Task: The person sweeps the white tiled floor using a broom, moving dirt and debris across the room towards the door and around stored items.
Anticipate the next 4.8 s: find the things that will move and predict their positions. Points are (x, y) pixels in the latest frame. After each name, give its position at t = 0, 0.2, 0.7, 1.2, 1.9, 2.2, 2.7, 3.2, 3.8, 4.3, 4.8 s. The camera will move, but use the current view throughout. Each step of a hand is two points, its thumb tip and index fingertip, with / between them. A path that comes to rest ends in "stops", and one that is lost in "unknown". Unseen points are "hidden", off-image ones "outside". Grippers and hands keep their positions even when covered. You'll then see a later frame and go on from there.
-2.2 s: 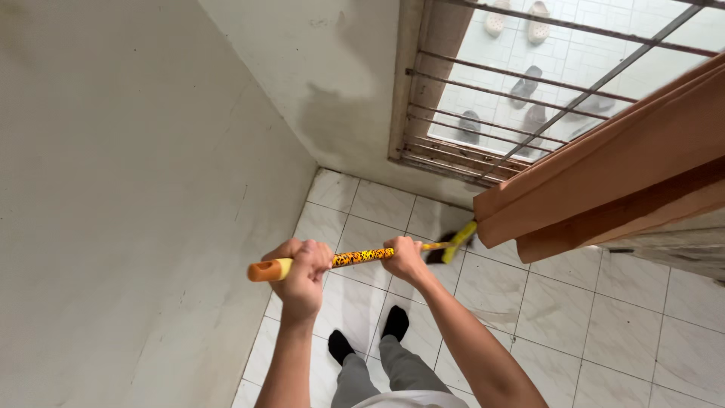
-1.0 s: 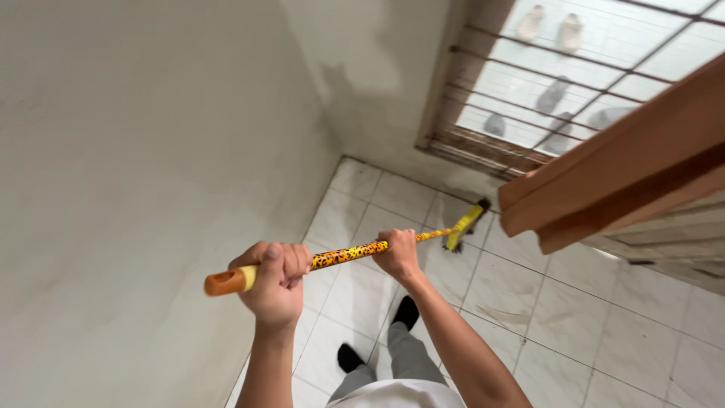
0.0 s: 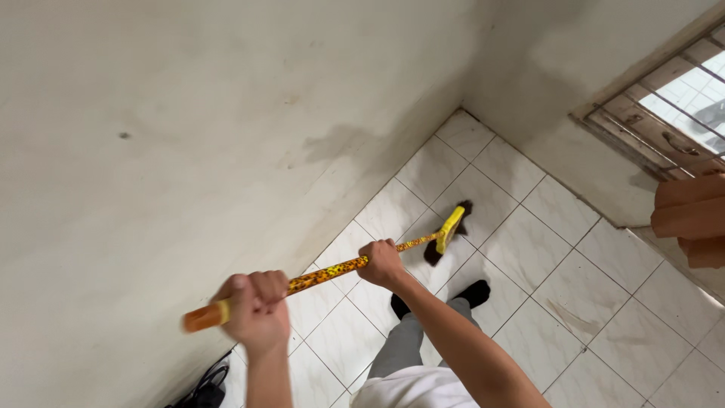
yellow broom with leopard-print handle: (362, 262) (336, 274) (444, 284) (507, 309) (632, 395) outside outside outside outside outside outside
left hand: (239, 279)/(247, 306) (203, 369)/(208, 396) (395, 292)/(387, 323) (506, 392)/outside outside outside outside outside outside outside outside
right hand: (362, 264)/(366, 266) (333, 275)/(335, 274) (420, 280)/(425, 282) (458, 294)/(462, 295) (559, 355)/(564, 367) (578, 349)/(589, 366) (616, 348)/(612, 371) (548, 387)/(538, 390) (628, 395)/(616, 396) outside outside

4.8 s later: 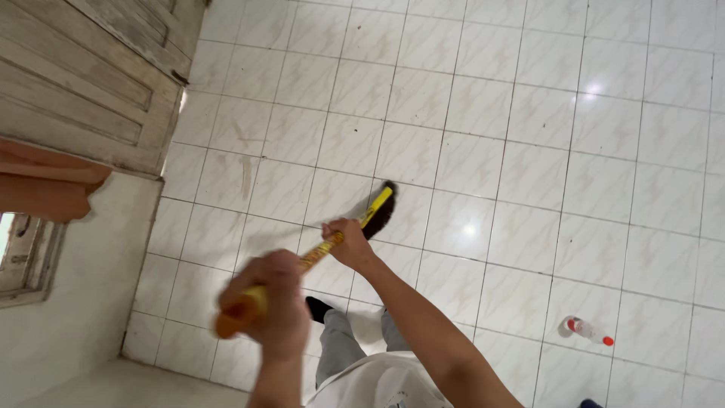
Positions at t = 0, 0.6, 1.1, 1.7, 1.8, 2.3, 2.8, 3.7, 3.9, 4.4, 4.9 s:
yellow broom with leopard-print handle: (334, 239) (451, 266) (415, 211) (500, 238) (480, 222) (476, 170) (526, 202) (546, 182) (561, 188) (544, 123) (574, 161)
left hand: (278, 252)/(270, 277) (406, 242)/(395, 266) (360, 194)/(348, 236) (479, 206)/(475, 227) (471, 193)/(470, 217) (406, 111)/(405, 148) (502, 170)/(494, 189) (493, 136)/(483, 155) (545, 151)/(533, 172) (606, 87)/(600, 106) (542, 118)/(538, 136)
right hand: (322, 232)/(326, 236) (444, 267)/(443, 265) (397, 216)/(399, 219) (480, 243)/(483, 237) (460, 229)/(460, 218) (440, 181)/(447, 187) (506, 211)/(509, 211) (525, 196)/(526, 193) (536, 205)/(536, 203) (484, 148)/(491, 150) (542, 180)/(541, 180)

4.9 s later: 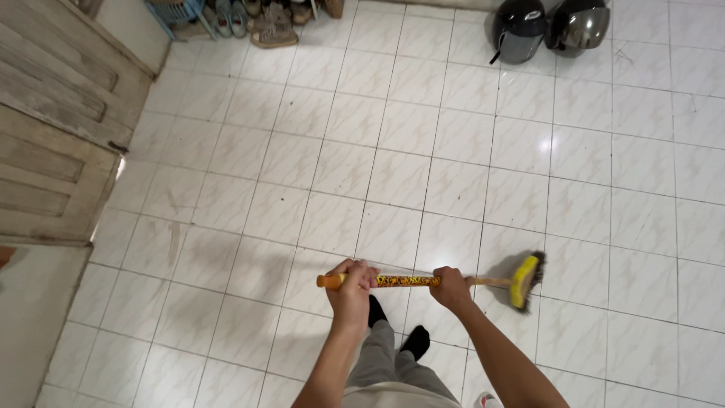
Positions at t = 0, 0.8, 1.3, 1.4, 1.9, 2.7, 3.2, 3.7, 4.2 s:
yellow broom with leopard-print handle: (434, 281) (365, 233) (455, 253) (430, 249) (439, 214) (470, 210) (494, 198) (456, 199) (377, 192)
left hand: (361, 259)/(355, 279) (262, 222)/(250, 250) (426, 252)/(421, 264) (402, 251)/(402, 260) (354, 213)/(348, 223) (509, 209)/(492, 231) (448, 166)/(443, 185) (428, 166)/(429, 182) (277, 162)/(274, 189)
right hand: (430, 285)/(431, 284) (360, 243)/(365, 241) (445, 264)/(450, 261) (419, 259)/(425, 254) (417, 231)/(422, 229) (442, 227)/(445, 223) (477, 217)/(478, 208) (444, 214)/(448, 202) (371, 209)/(378, 211)

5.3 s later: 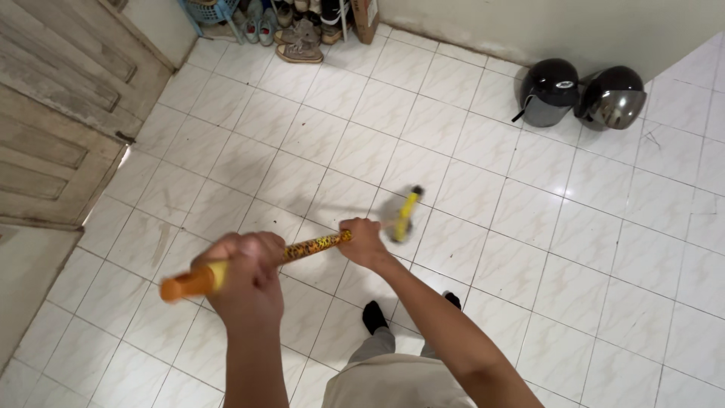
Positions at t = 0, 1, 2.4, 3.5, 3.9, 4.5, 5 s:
yellow broom with leopard-print handle: (343, 236) (465, 224) (440, 166) (419, 161) (505, 187) (444, 158) (516, 166)
left hand: (258, 245)/(246, 277) (505, 212)/(512, 232) (386, 119)/(384, 145) (355, 125)/(354, 149) (478, 150)/(476, 167) (462, 129)/(460, 155) (480, 126)/(479, 142)
right hand: (339, 242)/(347, 244) (425, 237)/(439, 236) (421, 192)/(428, 192) (405, 184)/(410, 188) (488, 205)/(493, 205) (418, 185)/(425, 183) (495, 185)/(499, 186)

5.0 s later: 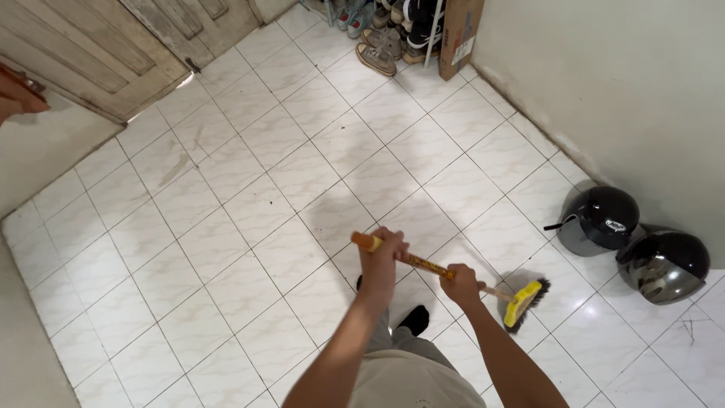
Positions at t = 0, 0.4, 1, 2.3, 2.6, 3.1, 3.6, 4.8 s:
yellow broom with leopard-print handle: (446, 273) (364, 242) (390, 240) (438, 219) (392, 197) (400, 158) (417, 168) (353, 155)
left hand: (400, 232)/(390, 249) (352, 230)/(337, 258) (320, 189)/(311, 207) (395, 191)/(390, 207) (378, 179)/(369, 204) (327, 136)/(324, 157) (373, 137)/(372, 156) (308, 121)/(302, 142)
right hand: (439, 272)/(443, 275) (357, 244)/(362, 239) (395, 247)/(395, 252) (439, 231)/(442, 229) (384, 212)/(389, 210) (393, 180)/(398, 182) (420, 192)/(421, 189) (365, 179)/(367, 180)

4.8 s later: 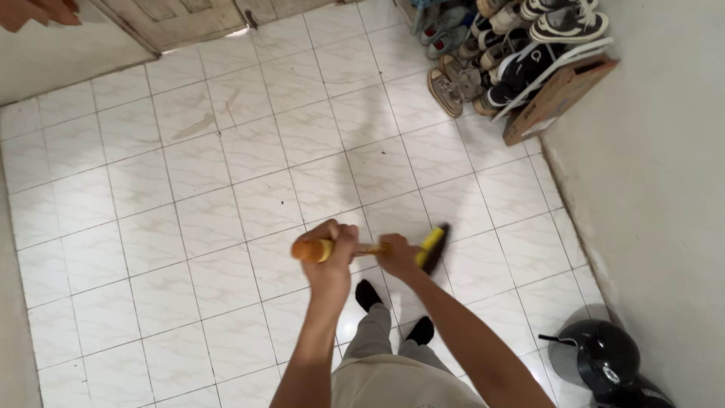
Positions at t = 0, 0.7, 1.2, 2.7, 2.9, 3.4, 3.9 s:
yellow broom with leopard-print handle: (382, 248) (439, 226) (447, 220) (345, 156) (405, 157) (412, 152) (386, 115)
left hand: (352, 232)/(336, 258) (356, 189)/(357, 202) (440, 199)/(440, 224) (244, 137)/(267, 172) (315, 125)/(324, 146) (387, 109)/(395, 132) (322, 74)/(320, 101)
right hand: (381, 253)/(383, 254) (430, 233)/(433, 236) (426, 229)/(430, 230) (342, 179)/(350, 180) (403, 178)/(407, 181) (404, 177)/(406, 176) (372, 151)/(384, 153)

